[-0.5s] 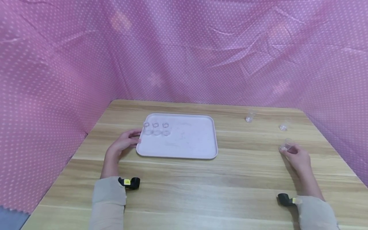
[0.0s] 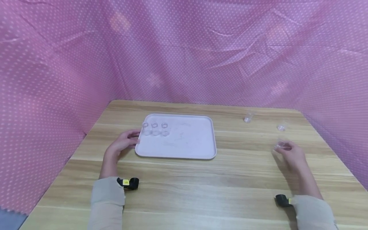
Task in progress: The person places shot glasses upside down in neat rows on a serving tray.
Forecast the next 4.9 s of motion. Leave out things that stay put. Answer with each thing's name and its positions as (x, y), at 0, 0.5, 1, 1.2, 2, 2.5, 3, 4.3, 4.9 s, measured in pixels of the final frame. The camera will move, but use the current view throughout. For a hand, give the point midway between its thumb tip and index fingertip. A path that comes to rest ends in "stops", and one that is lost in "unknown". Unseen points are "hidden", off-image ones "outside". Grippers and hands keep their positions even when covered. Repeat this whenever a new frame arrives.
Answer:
clear shot glass: (281, 145) (262, 133) (241, 127) (232, 126) (202, 122) (190, 121) (183, 122) (178, 125) (175, 129)
right hand: (273, 144) (256, 135) (235, 129) (227, 128) (198, 126) (186, 125) (181, 126) (173, 124) (170, 126)

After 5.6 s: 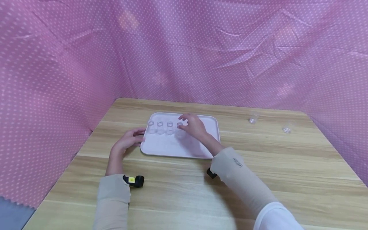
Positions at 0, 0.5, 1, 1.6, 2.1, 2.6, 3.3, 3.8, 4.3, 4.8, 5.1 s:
clear shot glass: (254, 118) (254, 118) (254, 118) (254, 118) (254, 117) (255, 118) (255, 116) (247, 117) (233, 116) (218, 117) (209, 118)
right hand: (177, 122) (206, 111) (240, 106) (255, 112) (251, 116) (249, 120) (250, 119) (242, 118) (228, 118) (213, 121) (205, 122)

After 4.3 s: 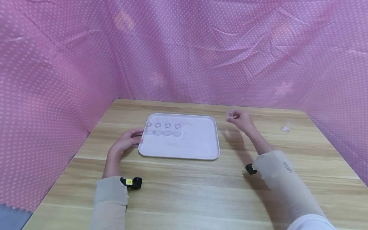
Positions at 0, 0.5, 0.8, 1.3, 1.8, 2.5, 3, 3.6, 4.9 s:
clear shot glass: (230, 116) (215, 117) (206, 117) (198, 120) (193, 123) (193, 123) (189, 126) (187, 129) (187, 131)
right hand: (226, 118) (211, 120) (202, 121) (197, 124) (193, 124) (188, 122) (184, 125) (182, 127) (242, 110)

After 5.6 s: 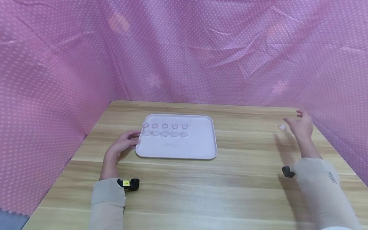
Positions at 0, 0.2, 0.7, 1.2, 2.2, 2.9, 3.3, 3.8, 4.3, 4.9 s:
clear shot glass: (283, 125) (283, 125) (282, 126) (283, 126) (282, 126) (265, 119) (252, 118) (240, 119) (227, 120) (212, 122)
right hand: (287, 114) (287, 119) (282, 124) (279, 125) (277, 125) (260, 119) (247, 118) (235, 120) (222, 121) (208, 123)

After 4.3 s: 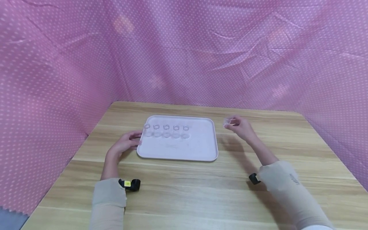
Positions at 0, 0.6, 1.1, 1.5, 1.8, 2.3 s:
clear shot glass: (228, 122) (214, 123) (208, 123) (201, 125) stops
right hand: (223, 123) (209, 125) (205, 125) (202, 124) (200, 124) (194, 126)

